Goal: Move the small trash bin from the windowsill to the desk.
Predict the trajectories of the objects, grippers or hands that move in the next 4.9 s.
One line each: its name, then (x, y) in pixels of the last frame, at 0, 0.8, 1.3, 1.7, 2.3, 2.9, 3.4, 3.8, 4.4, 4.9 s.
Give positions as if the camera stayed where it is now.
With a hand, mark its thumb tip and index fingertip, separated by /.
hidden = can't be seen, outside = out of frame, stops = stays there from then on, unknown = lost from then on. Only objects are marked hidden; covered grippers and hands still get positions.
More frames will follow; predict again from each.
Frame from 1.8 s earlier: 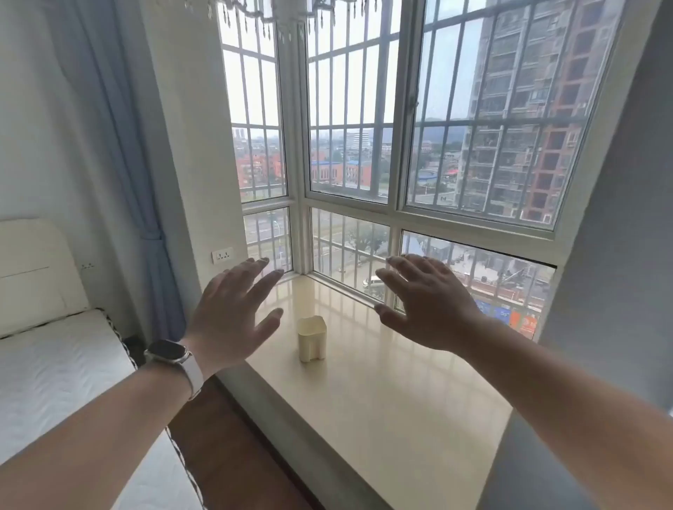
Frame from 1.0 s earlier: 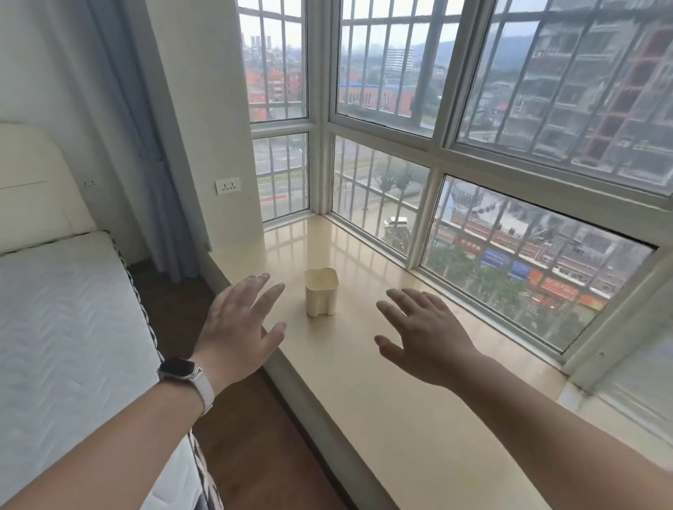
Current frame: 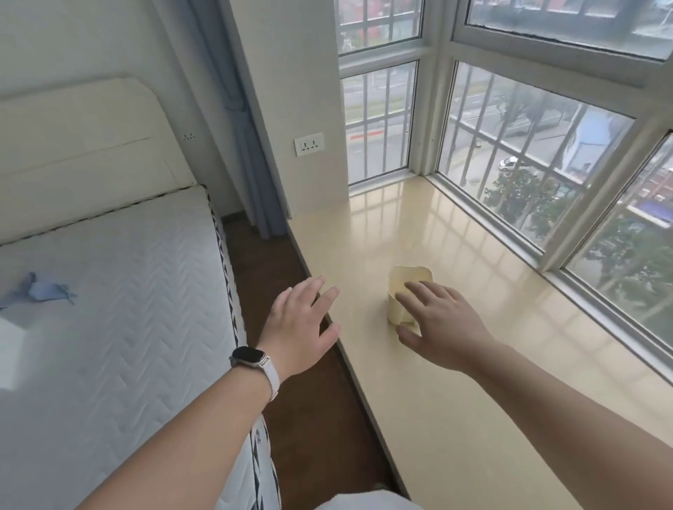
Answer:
small cream trash bin: (405, 293) (405, 293) (405, 293) (405, 293) (412, 293) (425, 283) (462, 269) (477, 295) (447, 378) outside
left hand: (336, 322)/(334, 290) (355, 242)/(361, 231) (359, 251)/(367, 239) (374, 284)/(377, 274) (394, 305)/(392, 276) (403, 283)/(412, 264) (433, 260)/(453, 236) (438, 276)/(473, 255) (406, 336)/(466, 333) outside
right hand: (399, 327)/(402, 303) (398, 259)/(409, 247) (399, 257)/(417, 252) (417, 279)/(433, 280) (421, 291)/(433, 291) (430, 289)/(442, 281) (467, 281)/(486, 276) (473, 313)/(499, 304) (423, 394)/(453, 403) outside

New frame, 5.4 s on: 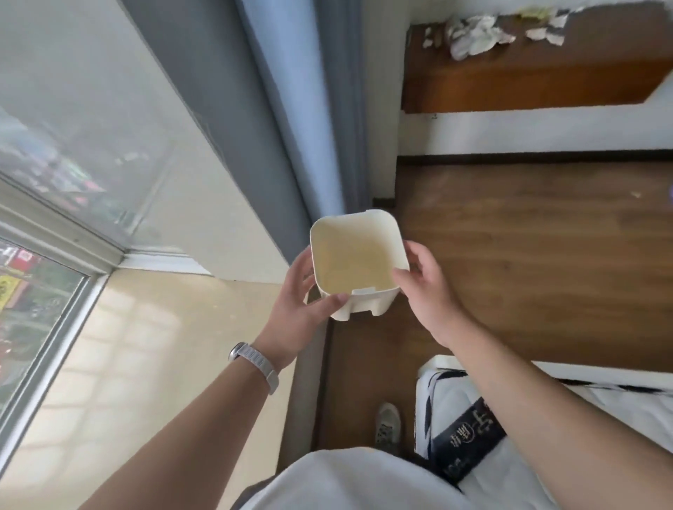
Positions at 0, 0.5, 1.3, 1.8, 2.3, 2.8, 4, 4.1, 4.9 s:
small cream trash bin: (359, 262) (427, 221) (456, 124) (515, 75) (615, 28) (653, 2) outside outside outside
left hand: (348, 293)/(322, 245) (412, 243)/(398, 198) (431, 137)/(433, 100) (496, 84)/(494, 53) (602, 28)/(599, 4) outside outside outside outside
right hand: (390, 271)/(395, 247) (458, 236)/(470, 213) (475, 133)/(500, 117) (538, 84)/(556, 64) (644, 33)/(664, 13) outside outside outside outside

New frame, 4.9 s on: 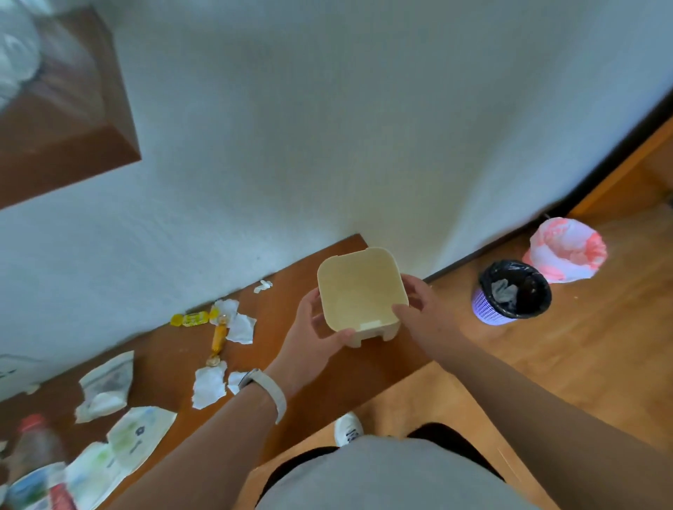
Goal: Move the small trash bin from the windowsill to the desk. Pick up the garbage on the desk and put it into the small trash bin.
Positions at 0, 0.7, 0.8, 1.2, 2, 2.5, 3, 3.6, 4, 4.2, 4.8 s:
small cream trash bin: (362, 295) (329, 254) (325, 250) (323, 248) (321, 254) stops
left hand: (356, 330)/(325, 287) (325, 279)/(294, 248) (323, 274)/(291, 244) (329, 263)/(295, 239) (290, 281)/(266, 259) (249, 378)/(212, 357) outside outside (83, 489)/(60, 470) (79, 476)/(55, 455) (103, 475)/(85, 438)
right hand: (394, 304)/(393, 275) (356, 261)/(354, 232) (355, 256)/(350, 227) (352, 248)/(345, 227) (340, 235)/(326, 214) (293, 334)/(272, 313) (179, 497)/(162, 451) (185, 479)/(176, 435) (151, 439)/(146, 410) (142, 434)/(133, 405) (133, 450)/(104, 416)

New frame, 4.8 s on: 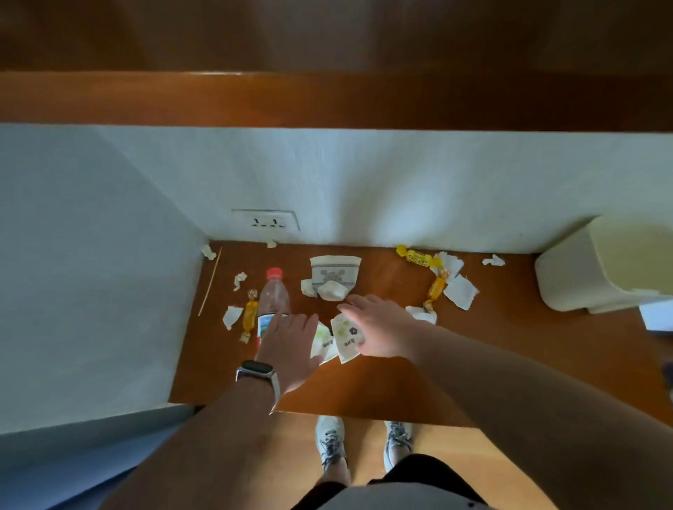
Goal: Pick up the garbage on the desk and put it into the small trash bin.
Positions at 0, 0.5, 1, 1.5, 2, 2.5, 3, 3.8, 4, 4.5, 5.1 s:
flattened paper cup with green print: (324, 343) (328, 348) (343, 350) (455, 330) (603, 284) (659, 238) (647, 245) hidden hidden hidden hidden
flattened paper cup with green flower print: (347, 336) (359, 356) (400, 367) (533, 359) (667, 300) outside (663, 238) hidden hidden hidden hidden
left hand: (327, 350)/(318, 311) (326, 351)/(324, 327) (338, 342)/(342, 311) (444, 318)/(451, 286) (587, 271)/(586, 242) (644, 237)/(632, 213) (644, 249)/(625, 218) (631, 271)/(616, 238) (611, 281)/(597, 244) (537, 308)/(526, 269) (331, 404)/(317, 361)
right hand: (355, 345)/(339, 303) (358, 351)/(359, 321) (404, 369)/(406, 347) (548, 355)/(559, 342) outside outside outside outside/(656, 257) (657, 296)/(631, 271) (597, 320)/(576, 287) (402, 405)/(396, 356)

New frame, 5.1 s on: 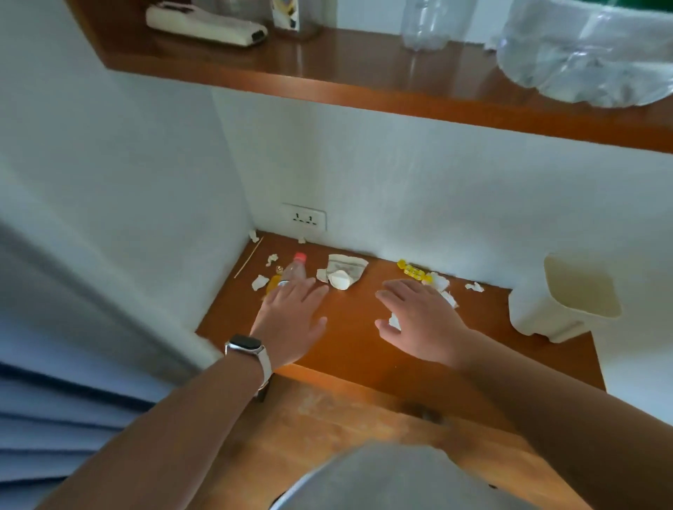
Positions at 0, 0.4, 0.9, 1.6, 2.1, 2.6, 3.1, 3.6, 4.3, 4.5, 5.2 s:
crushed paper cup with gray print: (345, 271) (345, 271) (345, 271) (342, 267) (347, 279) (366, 276) (454, 320) (635, 438) outside outside outside
small white paper scrap: (260, 282) (260, 282) (260, 282) (261, 281) (265, 286) (294, 263) (363, 285) (533, 391) (656, 440) (641, 403) (585, 277)
left hand: (327, 317)/(323, 289) (267, 321)/(254, 293) (260, 297)/(249, 285) (262, 279)/(255, 269) (261, 281)/(264, 284) (292, 260)/(294, 259) (360, 285)/(365, 285) (539, 395)/(540, 397) (671, 446)/outside (656, 408)/(660, 410) (589, 275)/(593, 276)
right hand: (376, 320)/(379, 295) (326, 335)/(328, 308) (326, 295)/(329, 276) (339, 284)/(340, 268) (340, 292)/(341, 283) (351, 293)/(358, 280) (428, 336)/(443, 322) (608, 456)/(625, 436) outside outside (664, 323)/(664, 305)

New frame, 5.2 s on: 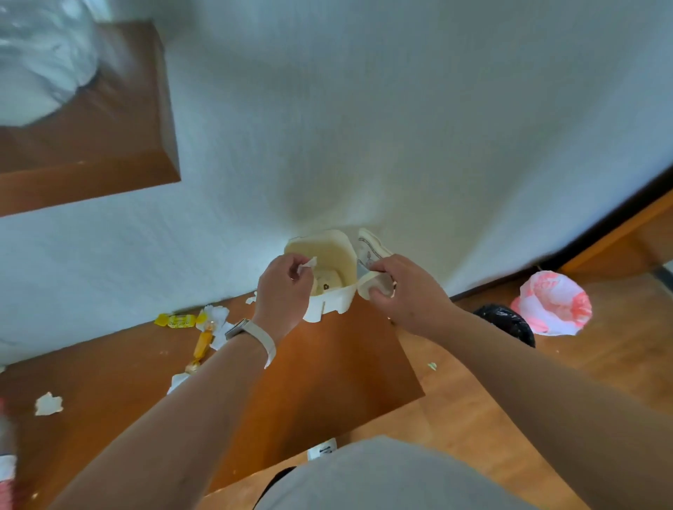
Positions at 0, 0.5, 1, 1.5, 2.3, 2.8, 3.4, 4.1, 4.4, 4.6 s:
crushed paper cup with gray print: (372, 264) (332, 242) (341, 248) (354, 247) (344, 290) (336, 328) hidden hidden hidden hidden
left hand: (305, 265)/(310, 263) (297, 258)/(301, 256) (309, 264)/(307, 260) (328, 271)/(315, 265) (303, 333)/(280, 313) outside outside outside outside outside
right hand: (370, 288)/(368, 265) (330, 268)/(325, 260) (343, 263)/(334, 265) (349, 254)/(342, 254) (340, 306)/(324, 295) outside/(199, 476) outside outside outside outside

